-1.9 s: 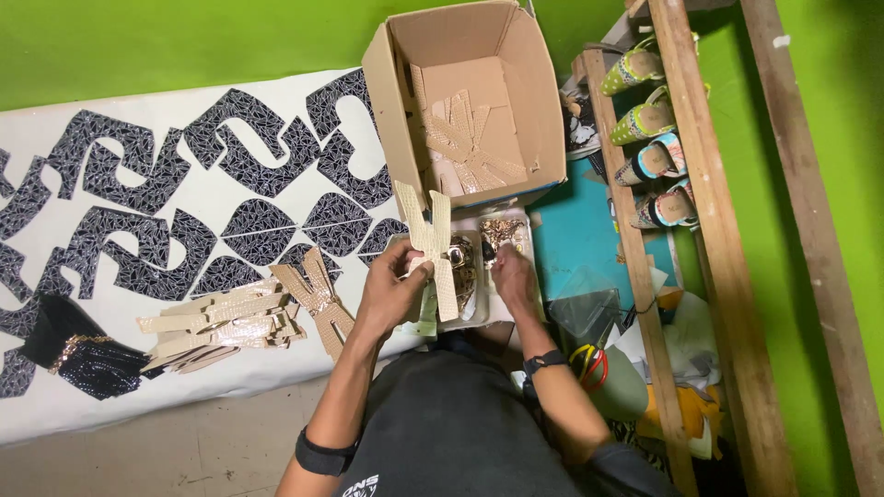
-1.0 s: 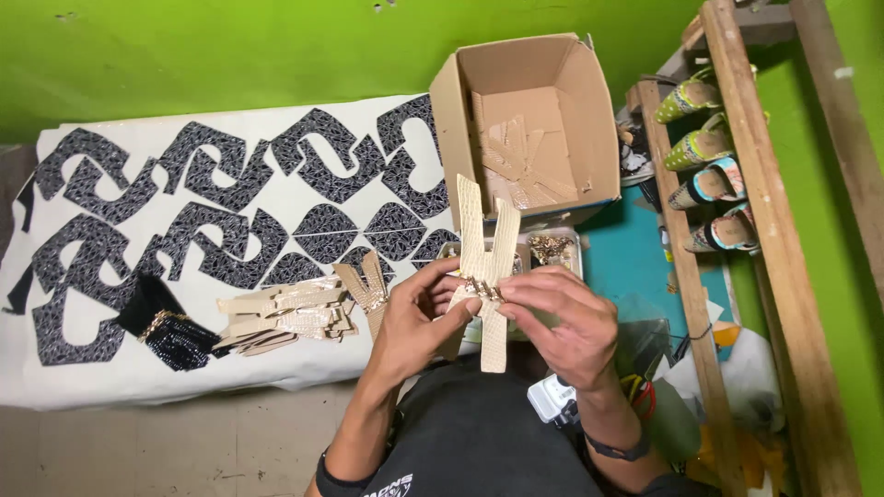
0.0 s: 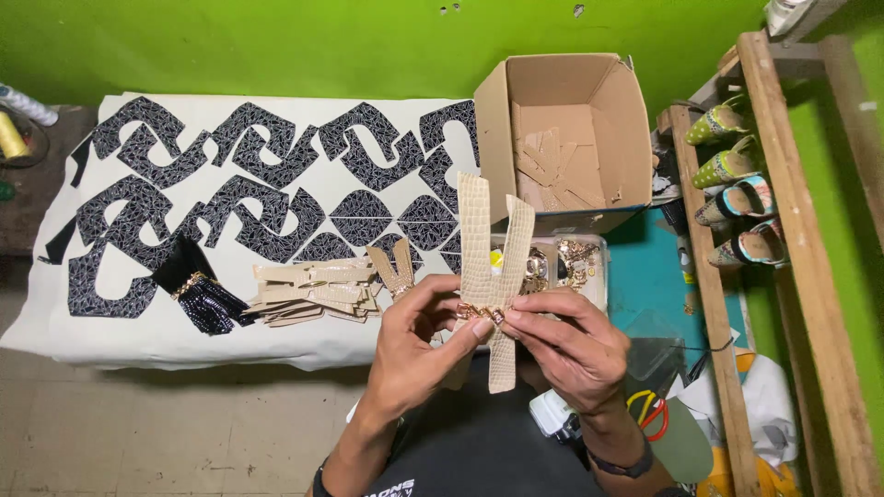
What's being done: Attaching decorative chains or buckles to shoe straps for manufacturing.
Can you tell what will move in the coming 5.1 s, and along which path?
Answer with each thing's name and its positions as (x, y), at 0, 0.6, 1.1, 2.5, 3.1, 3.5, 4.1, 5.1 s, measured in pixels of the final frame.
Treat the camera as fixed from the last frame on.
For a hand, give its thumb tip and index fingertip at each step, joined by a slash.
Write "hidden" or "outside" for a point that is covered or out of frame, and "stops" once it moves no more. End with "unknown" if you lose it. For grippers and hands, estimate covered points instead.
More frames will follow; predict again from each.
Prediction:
beige H-shaped shoe strap: (488, 302) (508, 306) (503, 299) (400, 290) (397, 281) (402, 284) (397, 290) (397, 290)
gold chain ornament: (481, 313) (503, 314) (502, 302) (400, 291) (401, 288) (404, 286) (397, 292) (397, 292)
left hand: (485, 325)/(477, 286) (500, 324)/(496, 294) (494, 306)/(485, 297) (403, 305)/(387, 295) (413, 312)/(401, 293) (418, 317)/(411, 294) (500, 267)/(502, 256) (546, 196)/(543, 202)
right hand: (506, 328)/(513, 310) (522, 318)/(536, 276) (516, 310)/(528, 262) (410, 290)/(415, 282) (407, 292)/(418, 288) (421, 295)/(424, 282) (550, 257)/(558, 249) (574, 187)/(568, 176)

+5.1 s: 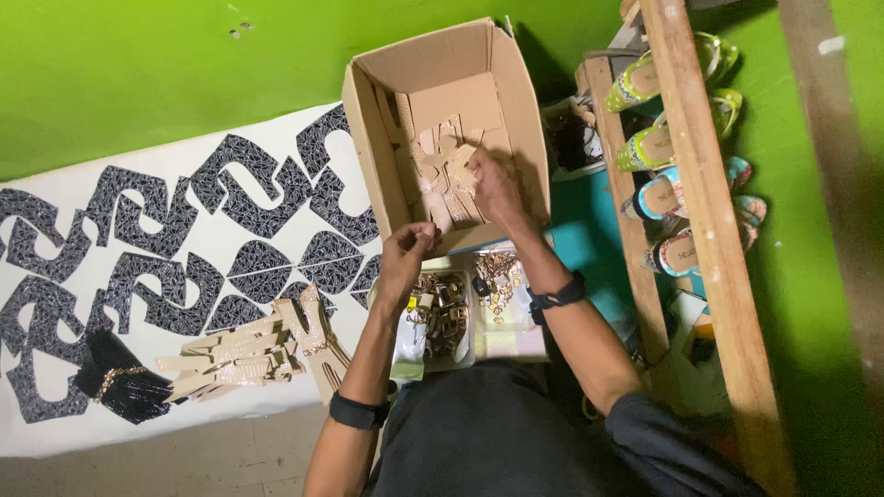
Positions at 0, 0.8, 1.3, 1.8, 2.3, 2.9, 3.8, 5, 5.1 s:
beige H-shaped shoe strap: (456, 166) (393, 305) (412, 303) (410, 298) (422, 296) (412, 321) (417, 302) (422, 321) (422, 326)
gold chain ornament: hidden hidden hidden hidden (472, 290) (452, 312) hidden hidden hidden
left hand: (429, 229)/(434, 229) (397, 318)/(394, 295) (414, 317)/(418, 301) (413, 314)/(414, 292) (418, 318)/(414, 290) (408, 343)/(403, 307) (413, 326)/(405, 291) (414, 341)/(412, 306) (410, 349)/(411, 311)
right hand: (483, 181)/(473, 169) (487, 300)/(473, 275) (482, 291)/(471, 278) (483, 287)/(487, 285) (475, 312)/(481, 290) (477, 316)/(457, 308) (504, 305)/(511, 297) (470, 343)/(471, 321) (456, 361)/(457, 331)

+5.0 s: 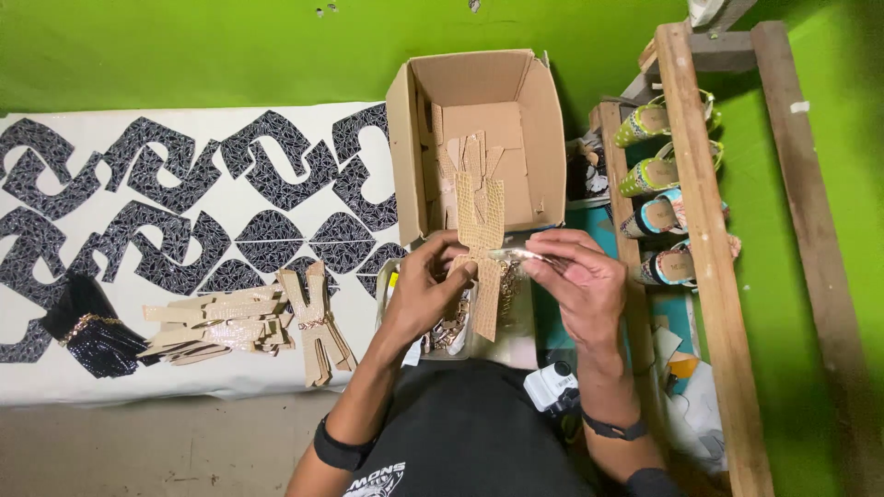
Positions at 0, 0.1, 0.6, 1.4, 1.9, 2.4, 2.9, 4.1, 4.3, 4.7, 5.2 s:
beige H-shaped shoe strap: (482, 251) (486, 251) (481, 260) (491, 268) (488, 271) (499, 276) (448, 281) (325, 307) (318, 306) (322, 314) (322, 314)
gold chain ornament: (512, 255) (511, 256) (481, 269) (484, 277) (483, 280) (493, 279) (445, 284) (325, 310) (319, 308) (322, 317) (322, 317)
left hand: (473, 267)/(473, 239) (474, 268)/(475, 239) (475, 282)/(474, 245) (483, 292)/(484, 253) (480, 286)/(481, 267) (485, 286)/(481, 271) (444, 286)/(436, 279) (343, 334)/(329, 316) (339, 335)/(330, 316) (362, 319)/(361, 300) (443, 237)/(443, 227)
right hand: (528, 266)/(533, 244) (520, 273)/(528, 241) (502, 279)/(513, 258) (490, 291)/(506, 270) (492, 292)/(505, 271) (510, 285)/(511, 262) (466, 290)/(463, 265) (330, 314)/(342, 298) (325, 311)/(339, 300) (405, 309)/(414, 299) (476, 210)/(469, 205)

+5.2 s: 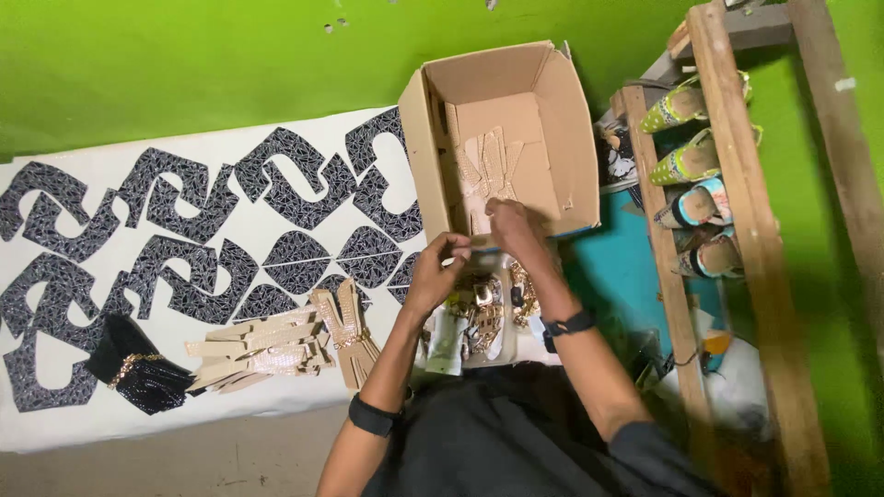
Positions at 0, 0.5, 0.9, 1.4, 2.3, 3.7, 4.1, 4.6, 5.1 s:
beige H-shaped shoe strap: hidden hidden hidden (491, 170) (483, 240) (434, 291) (441, 289) (449, 286) (455, 282)
left hand: (467, 254)/(466, 242) (475, 243)/(469, 233) (477, 244)/(471, 237) (464, 229)/(462, 225) (488, 254)/(474, 228) (437, 307)/(428, 279) (446, 306)/(439, 281) (451, 304)/(444, 279) (458, 301)/(453, 277)
right hand: (496, 217)/(489, 211) (469, 229)/(472, 229) (457, 230)/(460, 222) (495, 189)/(506, 154) (550, 290)/(543, 286) (549, 291)/(544, 279) (527, 303)/(533, 287) (545, 307)/(536, 299) (539, 308)/(538, 302)

